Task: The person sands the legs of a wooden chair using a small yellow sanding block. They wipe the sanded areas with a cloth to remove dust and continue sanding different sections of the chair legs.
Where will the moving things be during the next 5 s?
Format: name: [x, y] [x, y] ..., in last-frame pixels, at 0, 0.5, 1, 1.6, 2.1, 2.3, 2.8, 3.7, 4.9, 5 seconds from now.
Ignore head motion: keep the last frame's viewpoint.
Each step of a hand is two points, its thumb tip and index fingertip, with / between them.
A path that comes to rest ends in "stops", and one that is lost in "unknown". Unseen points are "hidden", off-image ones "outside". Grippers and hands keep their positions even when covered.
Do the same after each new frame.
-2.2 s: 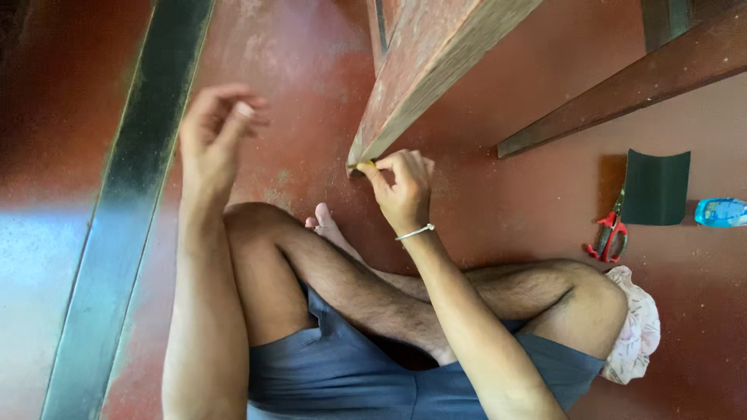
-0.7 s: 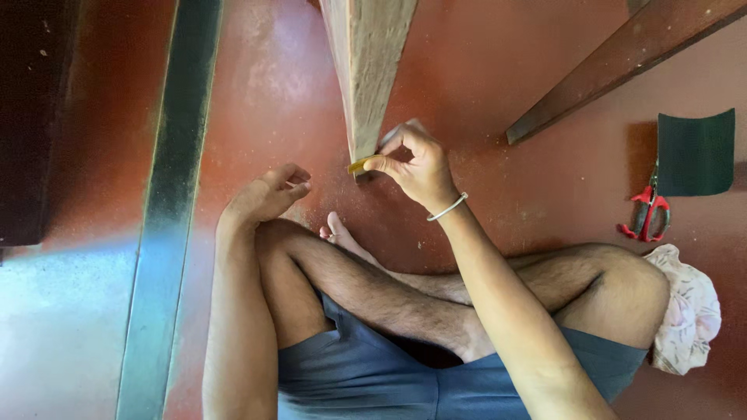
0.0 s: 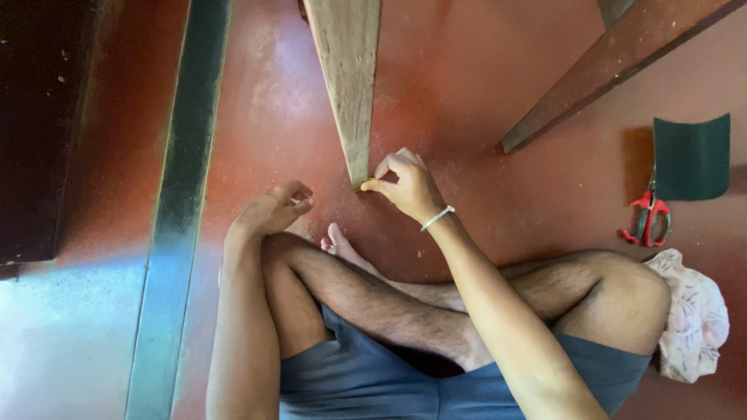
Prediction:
small yellow sandpaper piece: [361, 187] [362, 165] [360, 159] [366, 127] [380, 199] [379, 194] [383, 186] [376, 179] [363, 168] [362, 172]
left hand: [309, 203]/[306, 194] [307, 203]/[304, 193] [306, 205]/[303, 193] [303, 179]/[302, 170] [304, 205]/[304, 194] [304, 201]/[302, 192] [252, 187]/[259, 188] [353, 196]/[349, 173] [349, 192]/[349, 176] [348, 195]/[348, 181]
right hand: [363, 186]/[381, 177] [362, 165]/[390, 156] [364, 154]/[386, 143] [373, 124]/[396, 129] [390, 198]/[398, 198] [390, 194]/[396, 192] [397, 191]/[393, 183] [378, 186]/[380, 177] [375, 192]/[374, 173] [371, 191]/[369, 174]

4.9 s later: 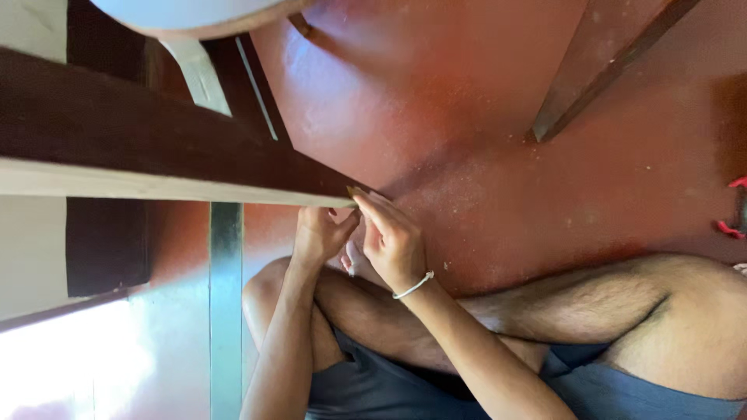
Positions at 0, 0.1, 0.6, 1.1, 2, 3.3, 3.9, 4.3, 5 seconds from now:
small yellow sandpaper piece: [353, 191] [353, 196] [358, 198] [336, 196] [356, 185] [330, 173] [332, 175] [324, 176] [294, 181]
right hand: [373, 212]/[364, 195] [369, 211]/[360, 197] [370, 212]/[360, 196] [362, 219]/[349, 199] [367, 199]/[351, 177] [356, 193]/[339, 175] [355, 190]/[334, 170] [349, 195]/[334, 179] [325, 206]/[306, 184]

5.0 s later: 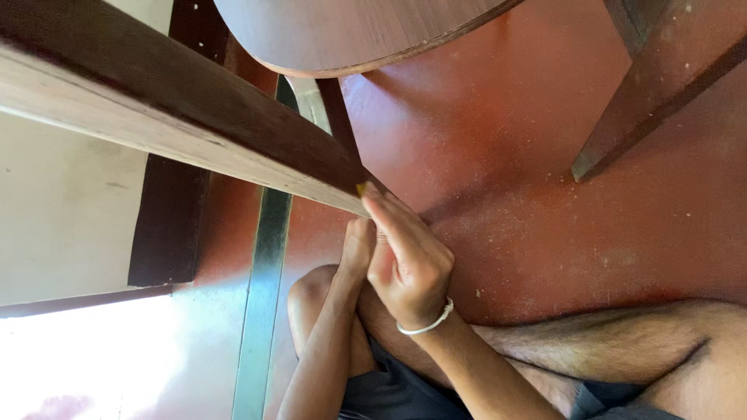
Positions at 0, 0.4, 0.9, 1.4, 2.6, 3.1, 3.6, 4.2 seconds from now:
small yellow sandpaper piece: [362, 189] [345, 180] [359, 185] [346, 162] [364, 191] [368, 185] [376, 178] [386, 184]
left hand: [400, 228]/[395, 216] [396, 227]/[395, 215] [386, 218]/[392, 210] [393, 223]/[388, 201] [387, 219]/[389, 203] [397, 224]/[389, 207] [400, 225]/[390, 204] [401, 226]/[397, 210]
right hand: [384, 214]/[374, 192] [371, 212]/[358, 187] [381, 203]/[362, 179] [380, 191]/[354, 161] [381, 208]/[366, 182] [385, 197]/[369, 176] [396, 202]/[379, 181] [407, 203]/[391, 182]

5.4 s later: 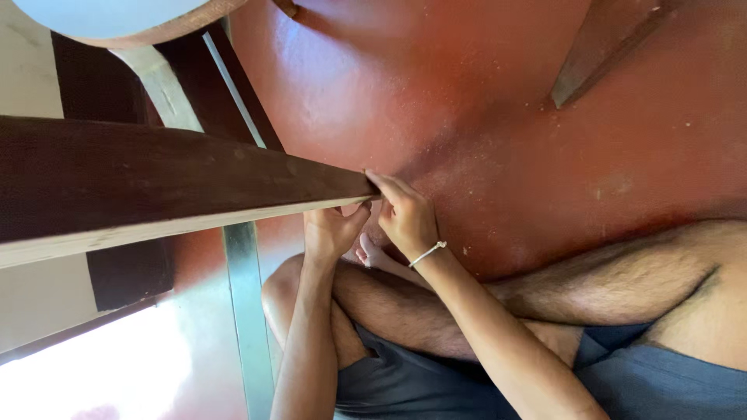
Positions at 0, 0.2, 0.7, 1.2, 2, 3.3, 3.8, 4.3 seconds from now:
small yellow sandpaper piece: [366, 173] [355, 178] [387, 188] [383, 182] [374, 179] [383, 181] [381, 176] [380, 174]
left hand: [365, 203]/[366, 185] [368, 201]/[364, 185] [366, 207]/[356, 179] [357, 211]/[354, 191] [356, 211]/[355, 187] [351, 206]/[350, 180] stops
right hand: [383, 194]/[366, 169] [381, 200]/[367, 180] [397, 204]/[382, 181] [396, 203]/[382, 186] [395, 196]/[380, 178] [399, 197]/[386, 184] [396, 190]/[382, 174] [396, 187]/[382, 171]

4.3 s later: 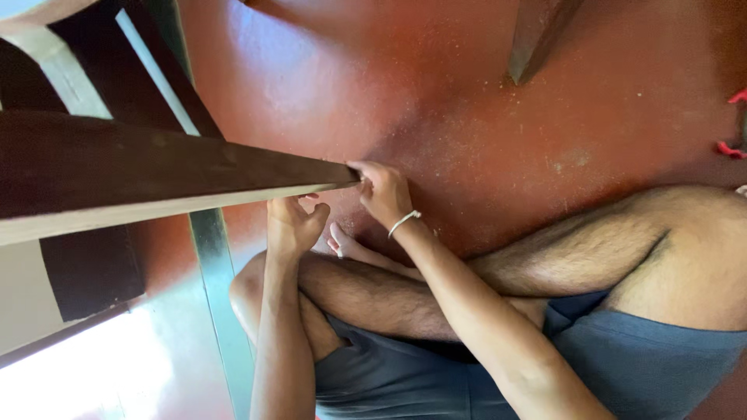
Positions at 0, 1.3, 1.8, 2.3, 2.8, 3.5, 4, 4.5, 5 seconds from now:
small yellow sandpaper piece: [350, 166] hidden hidden [203, 158] [184, 170] hidden hidden [210, 166] [270, 168]
left hand: [322, 201]/[317, 176] [323, 205]/[317, 177] [316, 198]/[308, 176] [313, 192]/[303, 157] [307, 193]/[292, 151] [312, 184]/[293, 148] [312, 186]/[290, 146] [306, 194]/[289, 145] [309, 196]/[293, 149]
right hand: [367, 178]/[351, 163] [365, 171]/[346, 161] [338, 165]/[304, 149] [235, 170]/[210, 158] [222, 189]/[180, 173] outside unknown

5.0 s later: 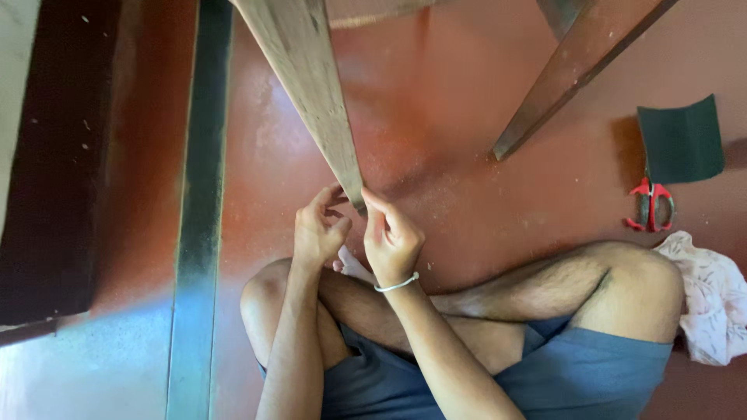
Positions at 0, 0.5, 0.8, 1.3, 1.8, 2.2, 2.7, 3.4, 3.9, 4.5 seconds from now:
small yellow sandpaper piece: [363, 176] [365, 191] [370, 203] [374, 211] [377, 208] [379, 208] [375, 208] [397, 215] [413, 232] [415, 219]
left hand: [343, 219]/[344, 180] [346, 219]/[346, 183] [348, 219]/[347, 190] [346, 219]/[346, 188] [347, 217]/[347, 189] [348, 216]/[347, 188] [347, 216]/[347, 185] [352, 226]/[361, 211] [404, 241]/[404, 235] [403, 236]/[404, 234]
right hand: [372, 198]/[370, 188] [375, 202]/[372, 197] [375, 205]/[372, 202] [378, 214]/[376, 212] [379, 210]/[380, 210] [382, 209]/[381, 210] [380, 208]/[381, 210] [405, 219]/[408, 213] [423, 234]/[424, 227] [426, 224]/[431, 220]

